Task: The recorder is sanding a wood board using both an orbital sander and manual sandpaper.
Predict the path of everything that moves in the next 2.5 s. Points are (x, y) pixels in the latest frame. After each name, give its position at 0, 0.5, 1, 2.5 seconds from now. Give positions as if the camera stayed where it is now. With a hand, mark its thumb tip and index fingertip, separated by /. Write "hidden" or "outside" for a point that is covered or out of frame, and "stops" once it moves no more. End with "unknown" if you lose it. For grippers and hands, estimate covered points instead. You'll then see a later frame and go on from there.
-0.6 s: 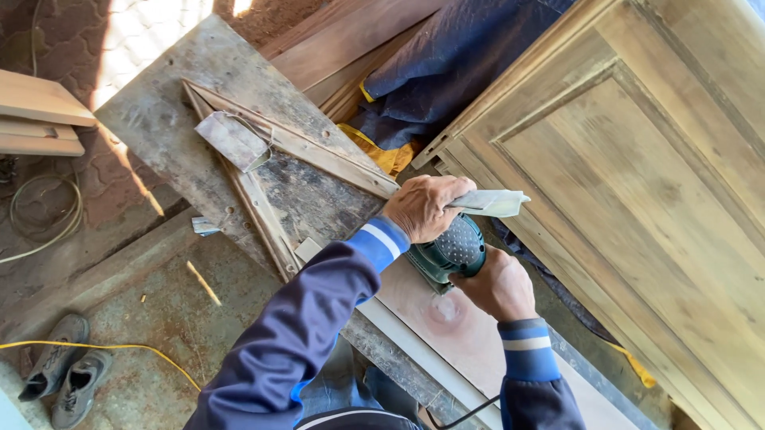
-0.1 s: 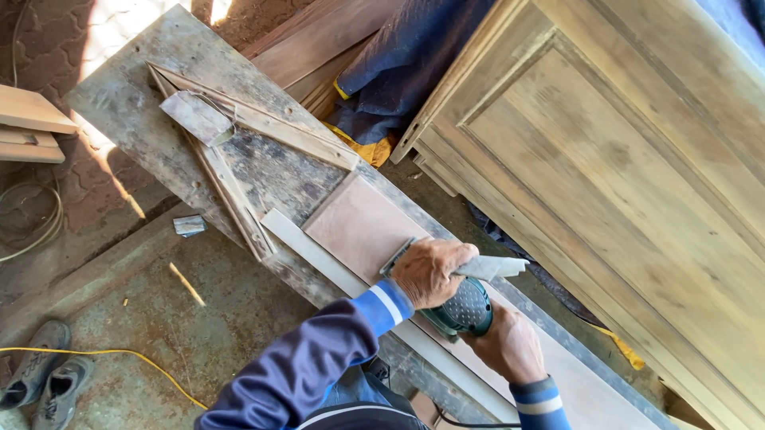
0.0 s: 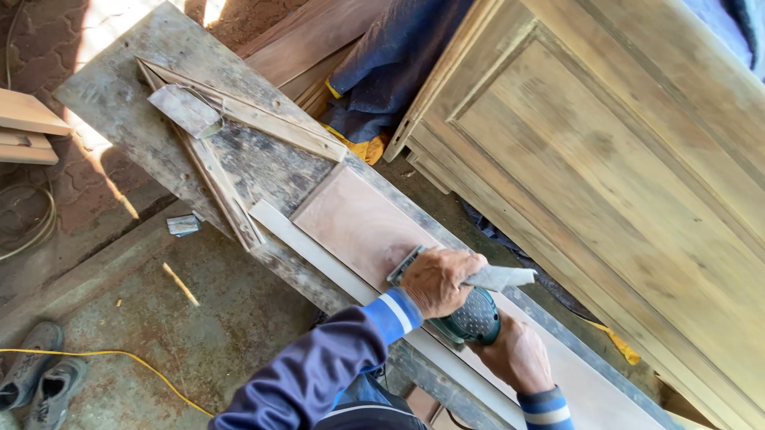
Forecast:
green orbital sander: (461, 313) (577, 394) (508, 361) (524, 387)
folded gray sandpaper sheet: (500, 278) (636, 384) (552, 340) (577, 376)
left hand: (475, 277)/(482, 264) (596, 381)/(600, 369) (521, 343)/(528, 324) (541, 377)/(546, 356)
right hand: (468, 341)/(485, 321) (580, 425)/(591, 403) (516, 390)/(528, 368) (544, 422)/(547, 390)

